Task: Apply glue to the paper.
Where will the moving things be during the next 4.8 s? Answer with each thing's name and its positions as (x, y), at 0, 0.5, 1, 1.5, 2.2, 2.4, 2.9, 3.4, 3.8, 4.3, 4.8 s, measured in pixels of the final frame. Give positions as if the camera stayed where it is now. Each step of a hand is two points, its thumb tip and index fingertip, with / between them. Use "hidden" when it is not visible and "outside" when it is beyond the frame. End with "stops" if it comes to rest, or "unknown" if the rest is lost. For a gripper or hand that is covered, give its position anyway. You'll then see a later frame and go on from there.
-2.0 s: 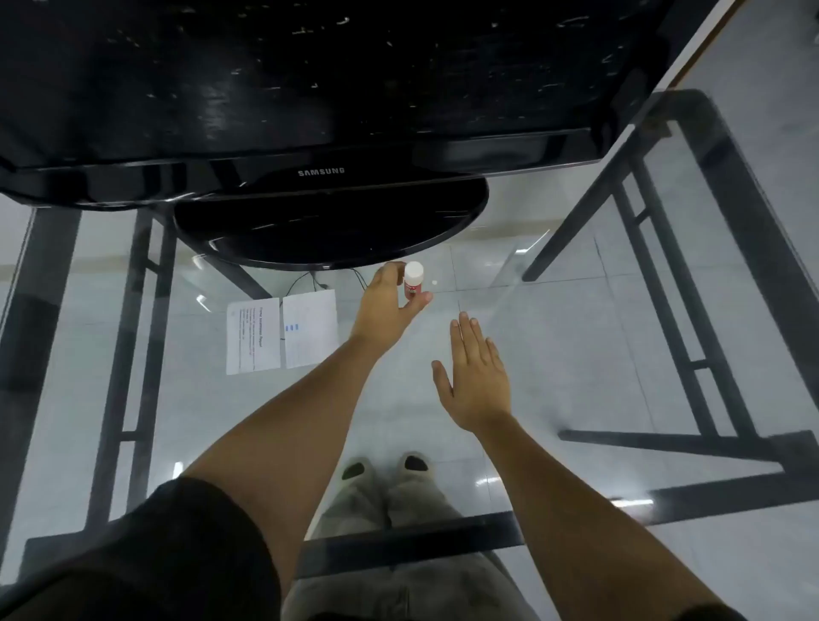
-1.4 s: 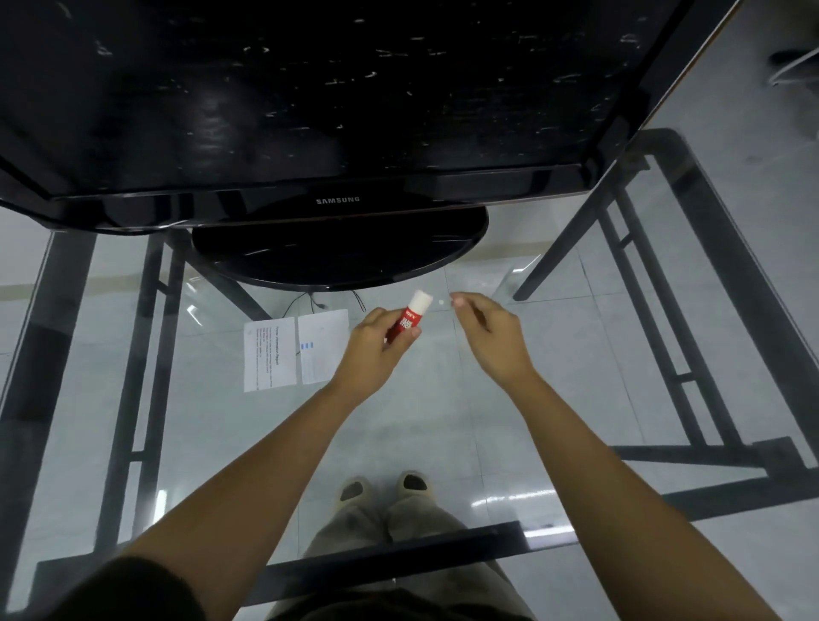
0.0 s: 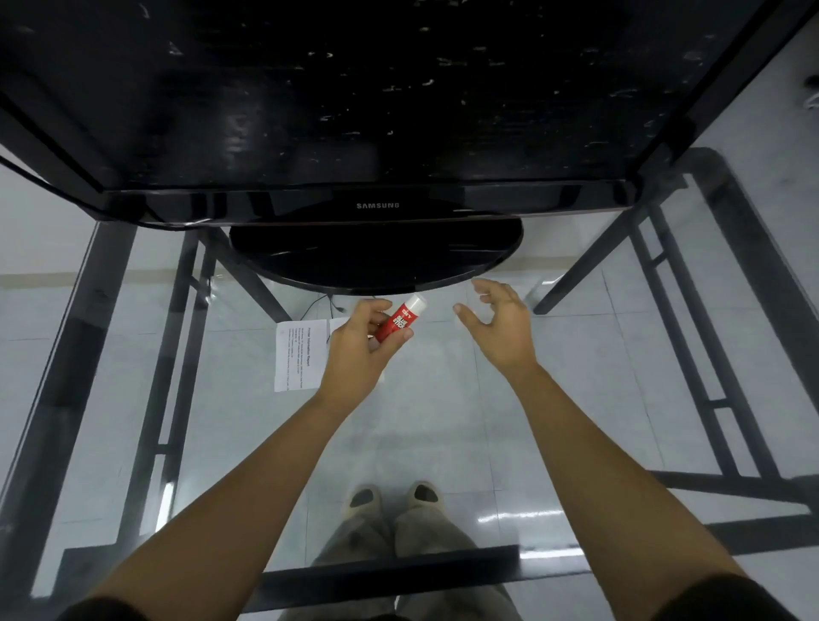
red and white glue stick: (399, 319) (421, 282) (424, 277) (418, 274) (419, 265) (418, 262) (416, 261) (405, 262) (395, 263) (312, 268) (332, 341)
white paper slip with blue marks: (338, 325) (338, 325) (338, 325) (338, 325) (338, 325) (338, 325) (338, 325) (338, 325) (338, 325) (338, 325) (388, 376)
left hand: (409, 330)/(393, 307) (439, 302)/(399, 275) (405, 311)/(394, 297) (390, 304)/(386, 280) (403, 299)/(391, 286) (374, 270)/(391, 273) (384, 287)/(388, 275) (379, 289)/(374, 276) (389, 301)/(366, 270) (293, 296)/(286, 283) (316, 357)/(312, 348)
right hand: (458, 306)/(473, 285) (437, 258)/(429, 272) (449, 252)/(424, 264) (443, 249)/(419, 253) (437, 240)/(420, 240) (440, 236)/(419, 237) (436, 238)/(418, 245) (419, 241)/(405, 246) (406, 245)/(393, 245) (366, 342)/(374, 306) (407, 400)/(403, 370)

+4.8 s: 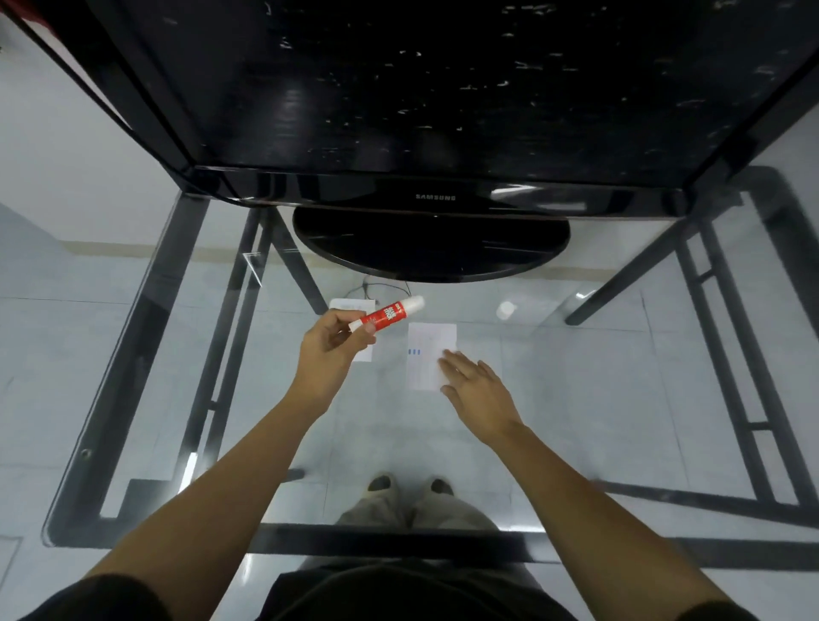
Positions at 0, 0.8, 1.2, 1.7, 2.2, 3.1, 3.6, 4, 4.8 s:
red and white glue stick: (386, 315) (416, 359) (415, 360) (416, 372) (412, 356) (413, 336) (417, 328) (416, 315) (431, 316)
white paper slip with blue marks: (431, 356) (447, 361) stops
left hand: (371, 328)/(368, 320) (430, 375)/(425, 354) (427, 373)/(421, 361) (425, 384)/(422, 369) (423, 367)/(416, 355) (424, 348)/(418, 339) (426, 338)/(420, 330) (425, 323)/(417, 316) (439, 325)/(431, 318)

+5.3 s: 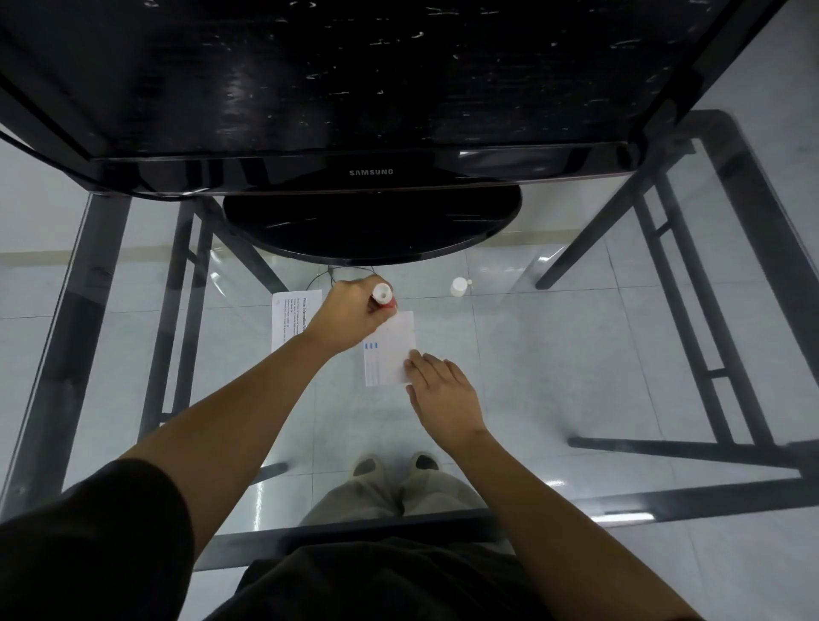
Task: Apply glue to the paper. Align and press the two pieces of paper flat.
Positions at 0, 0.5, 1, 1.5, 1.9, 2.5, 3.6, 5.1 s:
red and white glue stick: (384, 296) (400, 295) (397, 298) (392, 316) (389, 334) (392, 338) (375, 326) (438, 268)
left hand: (393, 305)/(385, 298) (407, 305)/(400, 295) (408, 308)/(401, 297) (401, 326)/(395, 314) (400, 345)/(395, 333) (403, 351)/(399, 338) (373, 324)/(365, 330) (358, 308)/(361, 276)
right hand: (410, 390)/(410, 360) (413, 394)/(410, 363) (416, 399)/(410, 369) (421, 406)/(410, 370) (421, 412)/(411, 374) (420, 410)/(411, 374) (415, 400)/(408, 373) (441, 353)/(462, 322)

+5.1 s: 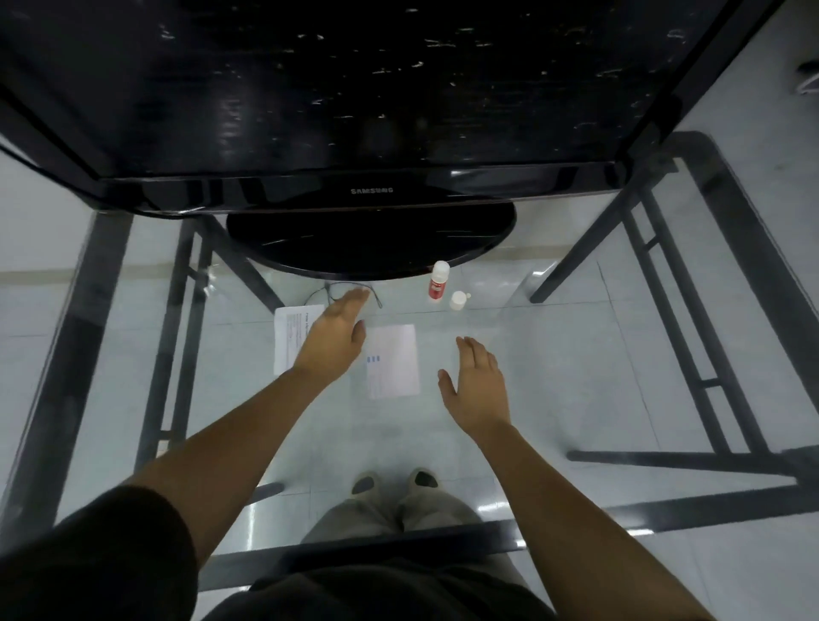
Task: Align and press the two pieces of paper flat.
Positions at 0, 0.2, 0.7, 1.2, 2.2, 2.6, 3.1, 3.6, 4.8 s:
white paper slip with blue marks: (393, 361) (393, 361) (385, 363) (407, 351) (411, 331) (392, 337) (387, 347) (385, 378) (386, 358)
white paper slip with black printed paragraph: (293, 335) (293, 331) (331, 368) (350, 373) (355, 413) (355, 413) (355, 413) (355, 413) hidden
left hand: (360, 322)/(363, 290) (308, 361)/(306, 333) (329, 401)/(331, 375) (344, 393)/(348, 370) (372, 320)/(380, 334) (372, 323)/(372, 333) (368, 320)/(366, 319) (361, 381)/(353, 349) (361, 374)/(355, 340)
right hand: (442, 366)/(462, 335) (409, 376)/(435, 350) (394, 384)/(423, 350) (420, 372)/(432, 355) (431, 371)/(431, 346) (386, 377)/(403, 343) (416, 343)/(416, 338) (409, 380)/(414, 353) (410, 371)/(408, 345)

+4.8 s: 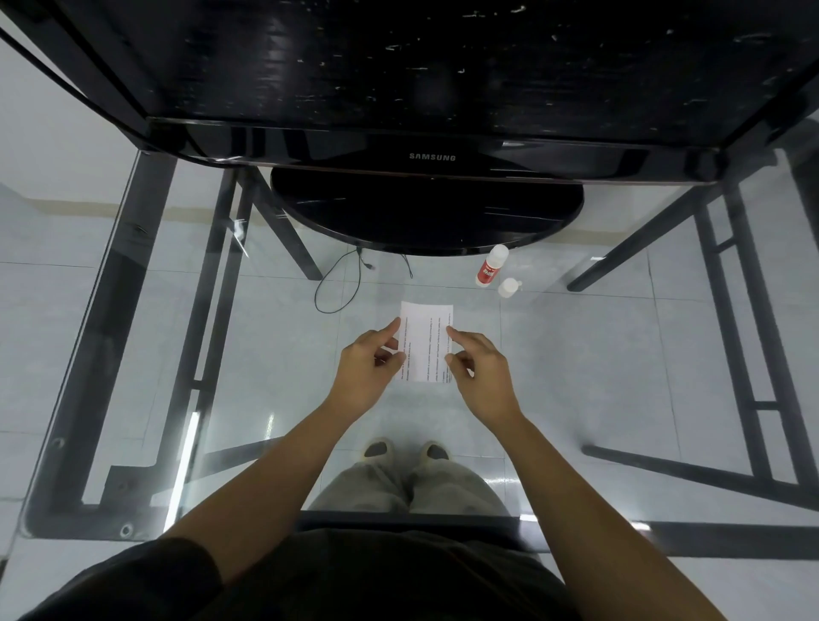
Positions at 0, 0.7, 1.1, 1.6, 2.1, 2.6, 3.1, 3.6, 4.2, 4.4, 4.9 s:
left hand: (398, 355)/(395, 318) (400, 355)/(394, 319) (400, 355)/(396, 320) (402, 355)/(397, 320) (410, 353)/(395, 321) (420, 351)/(419, 309) (407, 419)/(421, 356) (404, 421)/(421, 367) (420, 356)/(413, 314) (422, 355)/(408, 310) (413, 349)/(403, 309)
right hand: (449, 357)/(450, 330) (449, 357)/(448, 330) (449, 357)/(448, 330) (446, 356)/(446, 328) (438, 360)/(439, 321) (432, 363)/(437, 321) (432, 364)/(439, 322) (430, 359)/(442, 319) stops

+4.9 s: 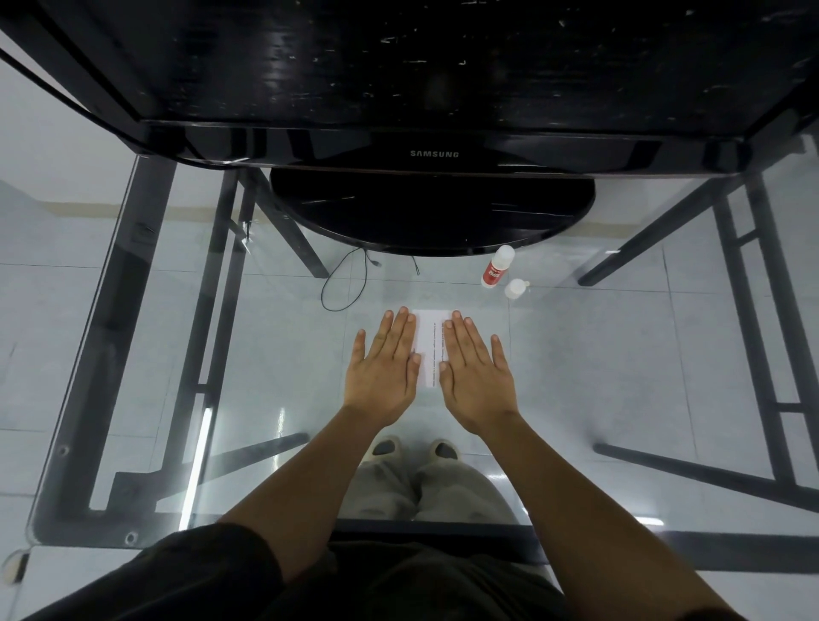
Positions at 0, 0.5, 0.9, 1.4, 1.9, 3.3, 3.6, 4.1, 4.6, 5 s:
left hand: (417, 353)/(406, 313) (414, 354)/(404, 313) (413, 354)/(404, 314) (412, 354)/(404, 313) (413, 353)/(405, 313) (422, 358)/(406, 313) (424, 376)/(409, 315) (415, 367)/(408, 315) (416, 371)/(405, 314) (432, 312)/(417, 267)
right hand: (441, 361)/(452, 318) (424, 389)/(429, 343) (435, 380)/(443, 335) (434, 357)/(447, 315) (435, 342)/(451, 301) (445, 377)/(451, 316) (444, 383)/(449, 316) (439, 358)/(451, 312) (438, 360)/(454, 312) (482, 354)/(501, 315)

